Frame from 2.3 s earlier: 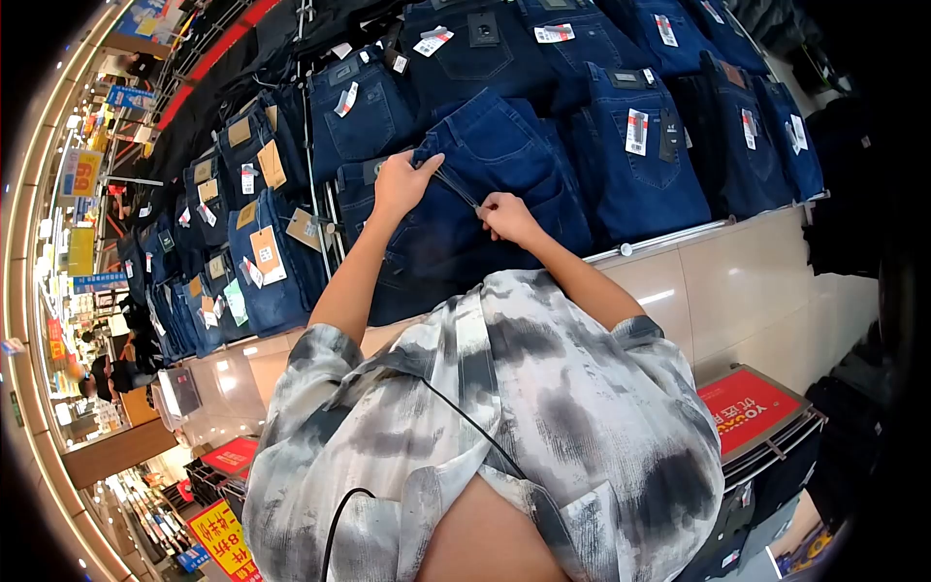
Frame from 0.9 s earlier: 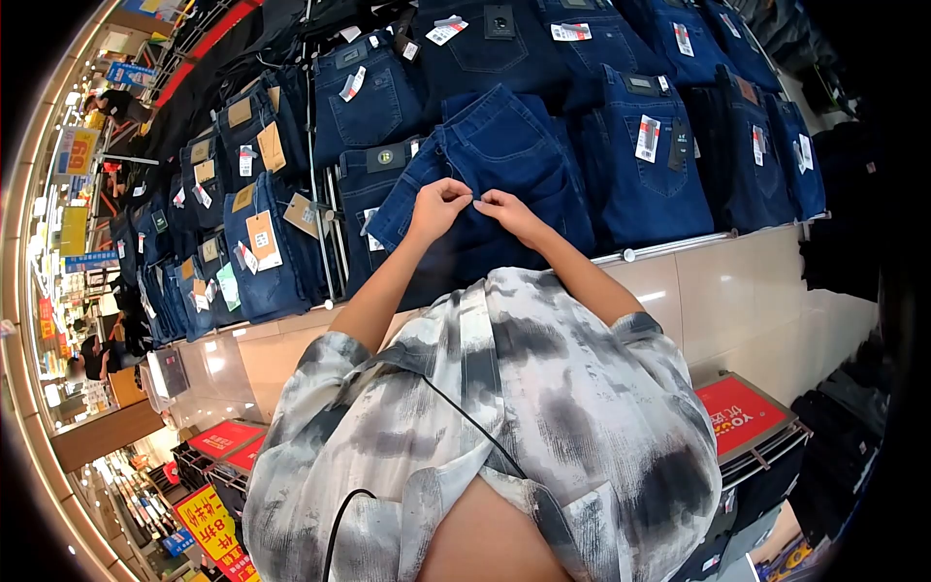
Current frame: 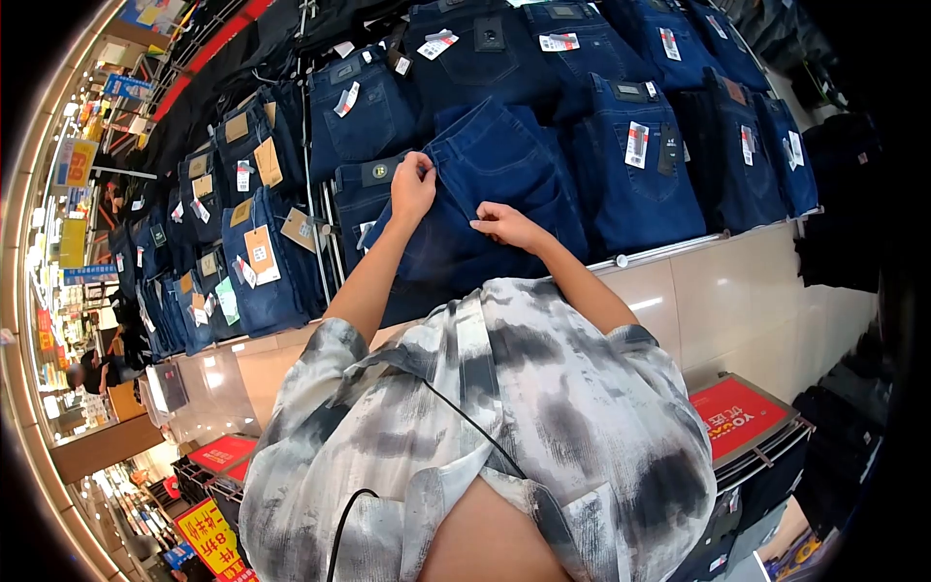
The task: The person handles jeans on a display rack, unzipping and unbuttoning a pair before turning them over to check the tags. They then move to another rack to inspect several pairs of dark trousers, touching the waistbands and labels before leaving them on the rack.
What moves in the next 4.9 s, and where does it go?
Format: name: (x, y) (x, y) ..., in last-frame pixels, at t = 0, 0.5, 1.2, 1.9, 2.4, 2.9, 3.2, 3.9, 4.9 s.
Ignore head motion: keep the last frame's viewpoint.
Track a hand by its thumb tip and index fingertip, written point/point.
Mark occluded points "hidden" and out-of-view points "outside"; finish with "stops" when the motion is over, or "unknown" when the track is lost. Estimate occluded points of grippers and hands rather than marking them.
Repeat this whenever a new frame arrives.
blue jeans with light blue lining: (483, 192) (476, 197) (483, 207) (486, 208) (483, 206) (484, 211) (488, 206) (481, 199) (443, 209)
left hand: (431, 170)/(426, 163) (427, 169)/(431, 172) (457, 197)/(456, 203) (458, 200)/(457, 204) (453, 202)/(449, 208) (465, 224)/(457, 228) (468, 223)/(461, 230) (458, 222)/(448, 227) (374, 228)/(360, 230)
right hand: (472, 223)/(484, 226) (463, 167)/(472, 177) (476, 200)/(476, 204) (468, 215)/(480, 217) (476, 208)/(467, 213) (470, 231)/(473, 234) (470, 233)/(477, 236) (465, 230)/(469, 234) (454, 135)/(455, 129)

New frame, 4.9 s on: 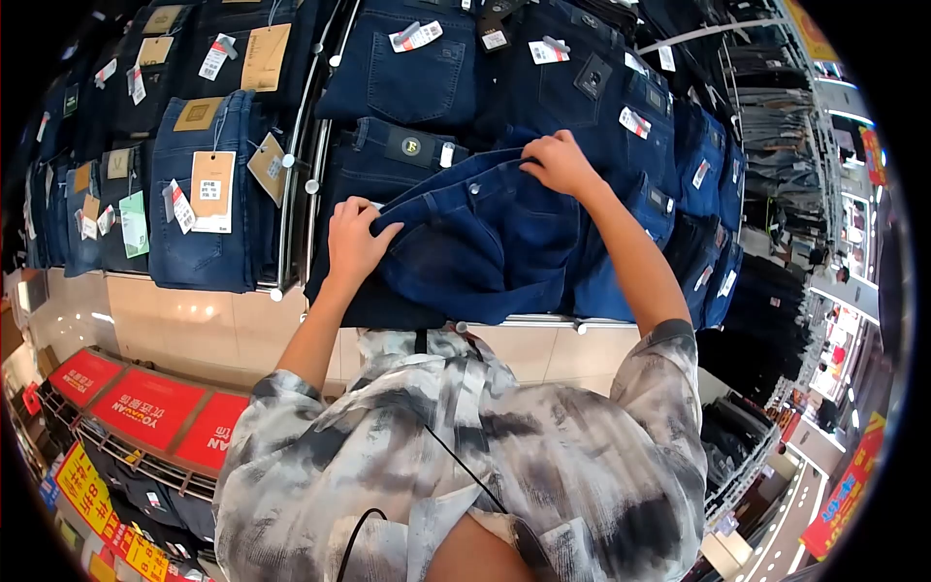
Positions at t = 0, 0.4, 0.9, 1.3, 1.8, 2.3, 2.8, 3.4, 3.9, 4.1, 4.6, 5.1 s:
blue jeans with light blue lining: (480, 240) (482, 232) (543, 242) (532, 237) (522, 235) (538, 229) (526, 223) (530, 233) (521, 228) stops
left hand: (395, 225)/(377, 220) (388, 239)/(362, 228) (578, 200)/(561, 193) (575, 190)/(560, 164) (548, 182)/(522, 175) (553, 149)/(527, 146) (544, 277)/(547, 246) (485, 347)/(486, 322) (337, 402)/(330, 390) (348, 389)/(343, 378) (388, 350)/(388, 336) (552, 187)/(576, 158)
right hand: (526, 168)/(528, 162) (541, 162)/(553, 133) (585, 193)/(593, 172) (570, 265)/(567, 255) (571, 191)/(565, 178) (608, 172)/(599, 173) (552, 259)/(552, 230) (519, 259)/(510, 243) (523, 228)/(544, 213) (524, 229)/(540, 217) (556, 215)/(584, 197) (561, 230)/(588, 211)

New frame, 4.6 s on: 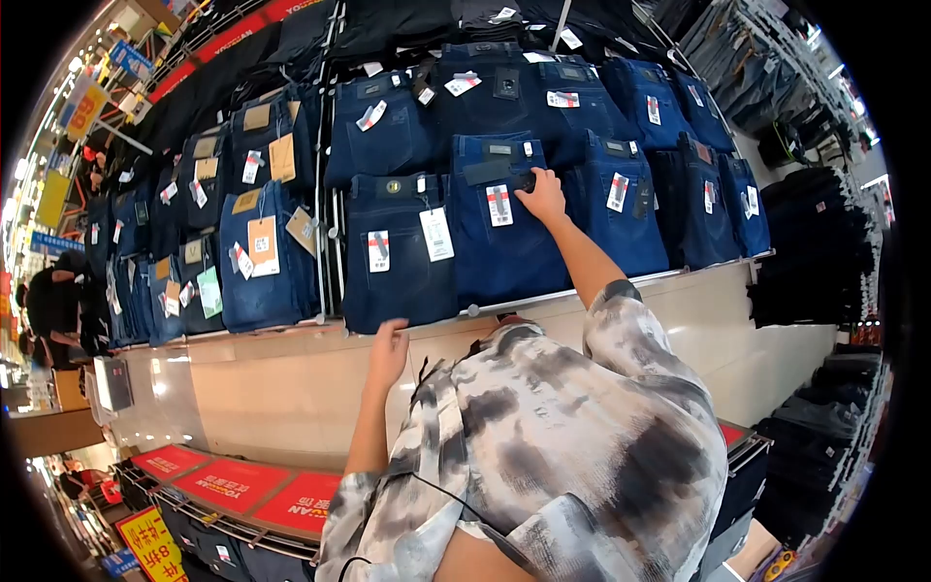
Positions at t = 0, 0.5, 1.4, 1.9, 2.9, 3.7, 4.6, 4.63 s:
left hand: (405, 335)/(404, 324) (501, 170)/(506, 140) (508, 168)/(508, 137) (508, 169)/(500, 146) (536, 202)/(539, 192) (558, 208)/(542, 206) (531, 196)/(523, 198) (529, 188)/(522, 190)
right hand: (519, 193)/(535, 168) (526, 200)/(543, 177) (532, 201)/(544, 178) (544, 196)/(535, 198) (548, 213)/(541, 215) (562, 204)/(551, 206) (534, 166)/(533, 169) (534, 166)/(534, 170)

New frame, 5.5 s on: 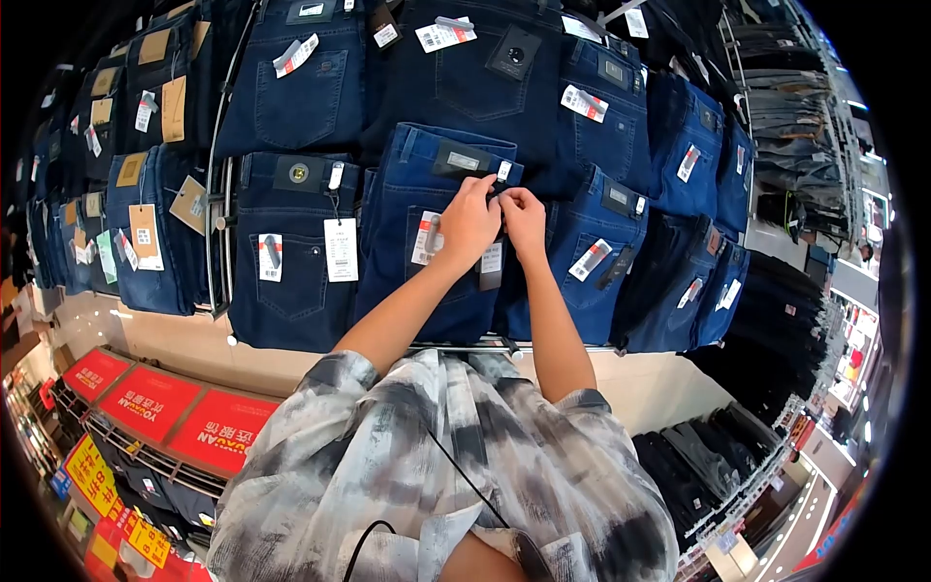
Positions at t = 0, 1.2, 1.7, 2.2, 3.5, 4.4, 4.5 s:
dark navy jeans: (295, 252) (295, 252) (295, 252) (295, 252) (287, 264) (246, 270) (250, 272)
left hand: (493, 198)/(492, 179) (492, 185)/(490, 174) (491, 195)/(488, 180) (479, 231)/(477, 212) (315, 299)/(314, 286) (174, 259)/(198, 234) (192, 261)/(201, 227)
right hand: (501, 197)/(501, 197) (504, 201)/(508, 202) (504, 193)/(507, 188) (507, 230)/(518, 217) (402, 290)/(407, 266) (201, 327)/(196, 323) (199, 337)/(193, 333)

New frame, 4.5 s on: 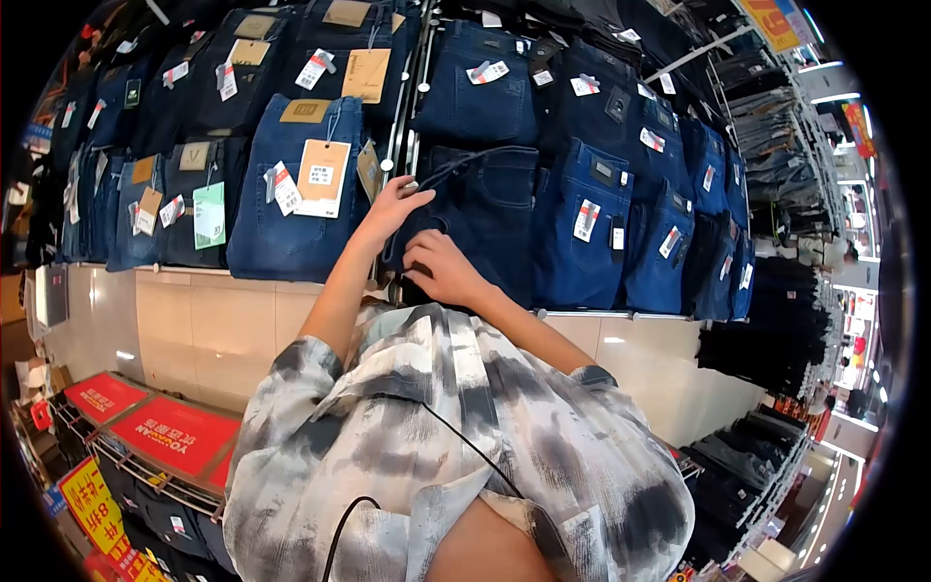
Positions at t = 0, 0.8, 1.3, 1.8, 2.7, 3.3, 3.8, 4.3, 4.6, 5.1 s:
dark navy jeans: (468, 223) (457, 255) (460, 249) (454, 233) (456, 244) (452, 245) (436, 251) stops
left hand: (432, 192)/(409, 178) (436, 230)/(449, 217) (430, 211)/(432, 204) (383, 184)/(397, 177) (400, 215)/(418, 217) (411, 224)/(424, 219) (408, 229)/(423, 241) stops
right hand: (412, 276)/(411, 268) (465, 256)/(470, 247) (505, 199)/(505, 205) (575, 178)/(565, 177) (533, 203)/(529, 196) (521, 210)/(521, 205) (421, 246)/(418, 220) (422, 243)/(419, 216) (424, 240)/(421, 221) (425, 242)/(426, 223)

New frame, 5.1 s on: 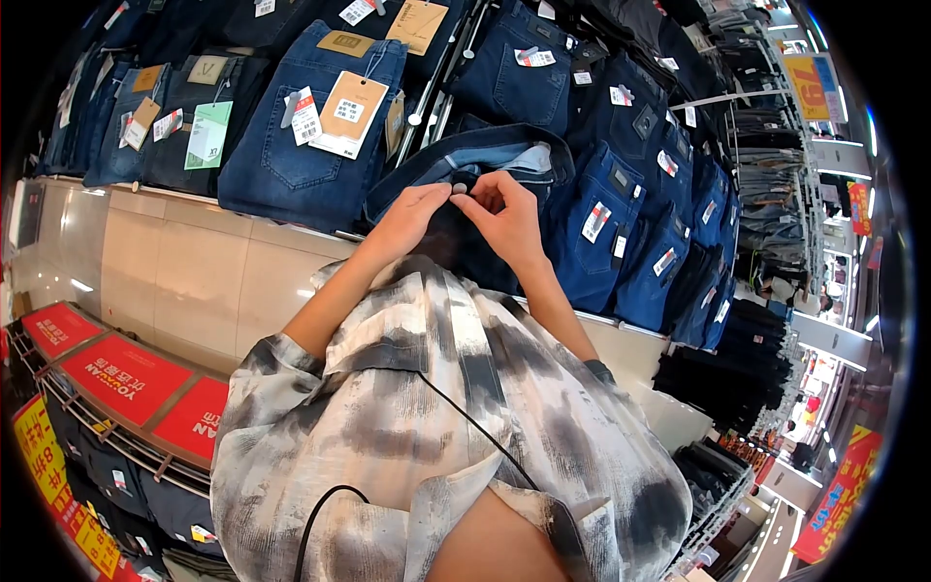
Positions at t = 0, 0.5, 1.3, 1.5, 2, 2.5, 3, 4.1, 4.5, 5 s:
left hand: (446, 182)/(457, 198) (441, 186)/(454, 194) (439, 182)/(451, 192) (440, 185)/(450, 194) (440, 184)/(451, 195) (440, 182)/(454, 196) (441, 186)/(451, 200) (436, 180)/(446, 192) (437, 184)/(448, 189) (436, 183)/(445, 184)

